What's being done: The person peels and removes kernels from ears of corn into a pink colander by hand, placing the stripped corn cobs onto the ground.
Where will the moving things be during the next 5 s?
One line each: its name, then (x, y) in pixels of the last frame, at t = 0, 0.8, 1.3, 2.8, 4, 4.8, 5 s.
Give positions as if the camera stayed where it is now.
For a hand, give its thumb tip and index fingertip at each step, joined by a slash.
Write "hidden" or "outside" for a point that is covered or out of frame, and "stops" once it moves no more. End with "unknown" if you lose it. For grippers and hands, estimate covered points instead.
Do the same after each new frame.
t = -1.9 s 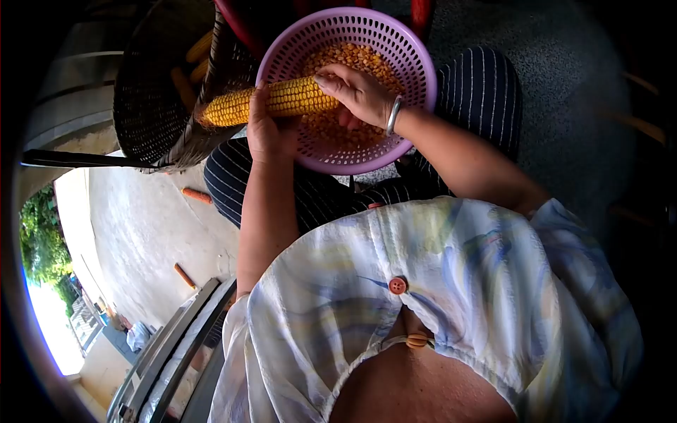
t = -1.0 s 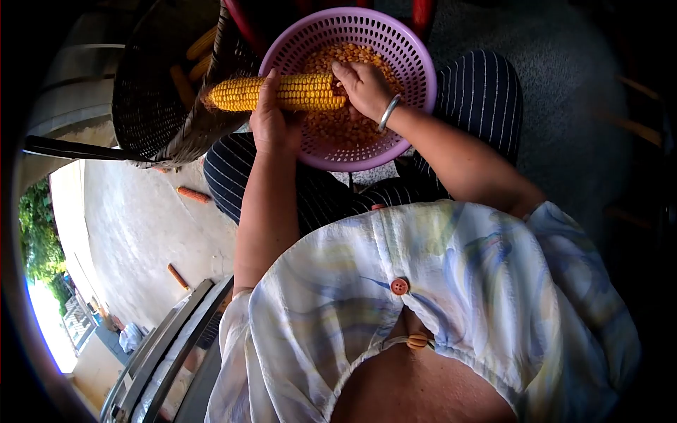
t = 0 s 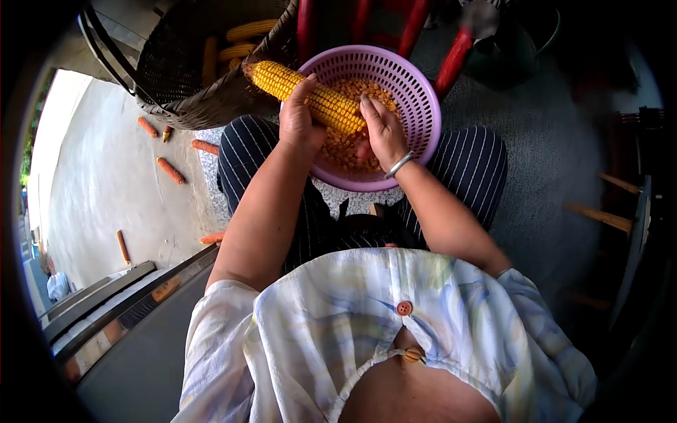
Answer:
right hand: (364, 99)/(352, 106) (346, 118)/(354, 121) (341, 120)/(352, 117) (350, 114)/(353, 118) (354, 110)/(348, 112) (343, 115)/(350, 105) (358, 103)/(357, 114)

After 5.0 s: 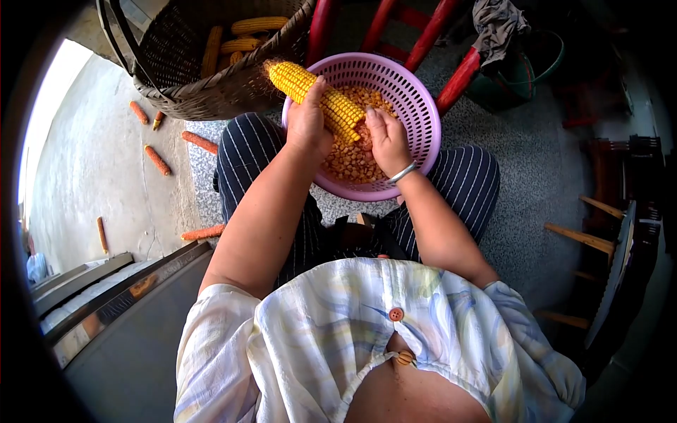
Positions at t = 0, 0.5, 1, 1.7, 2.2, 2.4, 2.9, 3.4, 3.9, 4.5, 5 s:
right hand: (366, 111)/(362, 122) (358, 116)/(355, 121) (351, 119)/(360, 120) (347, 124)/(358, 115) (349, 123)/(363, 107) (357, 118)/(361, 118) (356, 116)/(358, 117) (369, 108)/(364, 128) (356, 118)/(361, 126) (359, 119)/(354, 124) (365, 112)/(356, 124)

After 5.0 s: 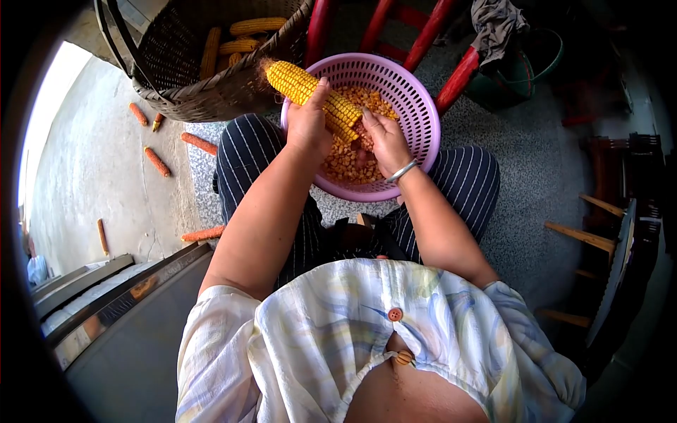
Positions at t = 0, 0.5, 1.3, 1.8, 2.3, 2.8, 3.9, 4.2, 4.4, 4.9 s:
left hand: (325, 79)/(324, 81) (334, 85)/(324, 79) stops
right hand: (364, 113)/(355, 125) (355, 121)/(363, 111) (358, 118)/(358, 125) (360, 116)/(366, 113) (373, 107)/(363, 115) (367, 111)/(368, 134) (355, 122)/(360, 129) stops

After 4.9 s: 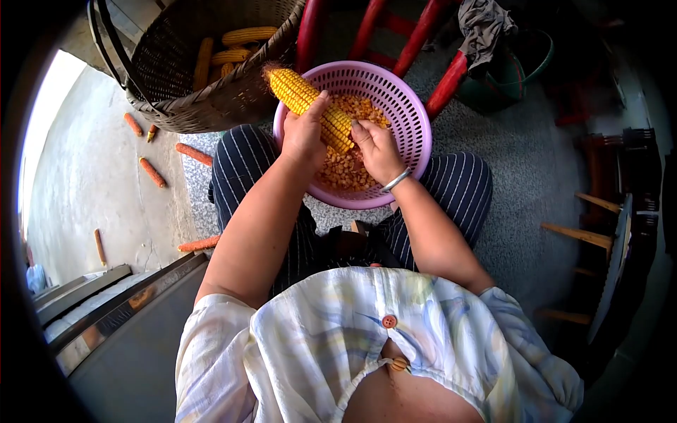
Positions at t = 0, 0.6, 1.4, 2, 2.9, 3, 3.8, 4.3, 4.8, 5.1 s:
right hand: (355, 123)/(351, 135) (366, 114)/(359, 137) (366, 117)/(358, 119) (354, 123)/(353, 134) (343, 134)/(349, 129) (349, 130)/(350, 130) (355, 125)/(352, 129) (344, 131)/(352, 137) stops

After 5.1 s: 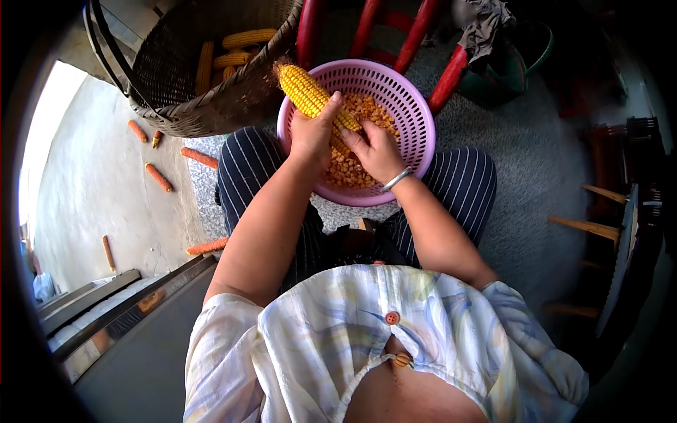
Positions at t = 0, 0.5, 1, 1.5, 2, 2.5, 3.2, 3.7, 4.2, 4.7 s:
left hand: (338, 97)/(334, 97) (335, 92)/(337, 92) (329, 98)/(324, 91) (329, 96)/(324, 90) (333, 95)/(330, 93) (331, 95)/(331, 95) (335, 98)/(329, 94) (328, 97)/(322, 91) stops
right hand: (345, 131)/(354, 136) (351, 132)/(357, 139) (344, 134)/(354, 123) (344, 138)/(358, 121) (340, 137)/(356, 126) (344, 137)/(350, 129) (344, 134)/(357, 128) (355, 126)/(352, 127) (352, 129)/(354, 135) (343, 134)/(352, 134)

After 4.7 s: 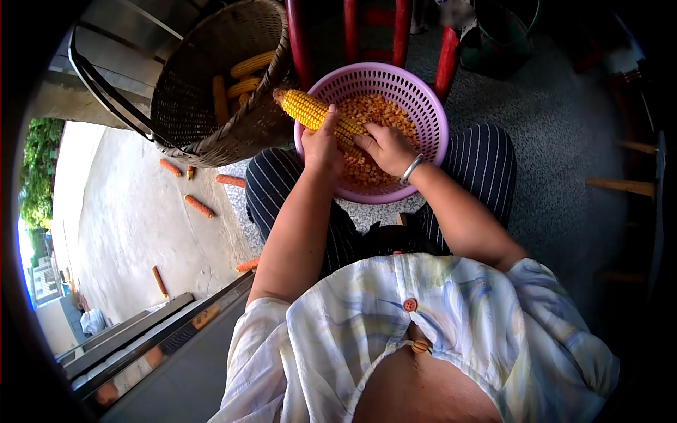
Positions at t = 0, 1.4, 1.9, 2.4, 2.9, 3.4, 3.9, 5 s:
right hand: (353, 138)/(363, 136) (362, 141)/(365, 132) (362, 142)/(364, 134) (368, 134)/(373, 130) (371, 118)/(376, 121) (357, 149)/(360, 122) (358, 148)/(366, 129) (358, 139)/(361, 129)

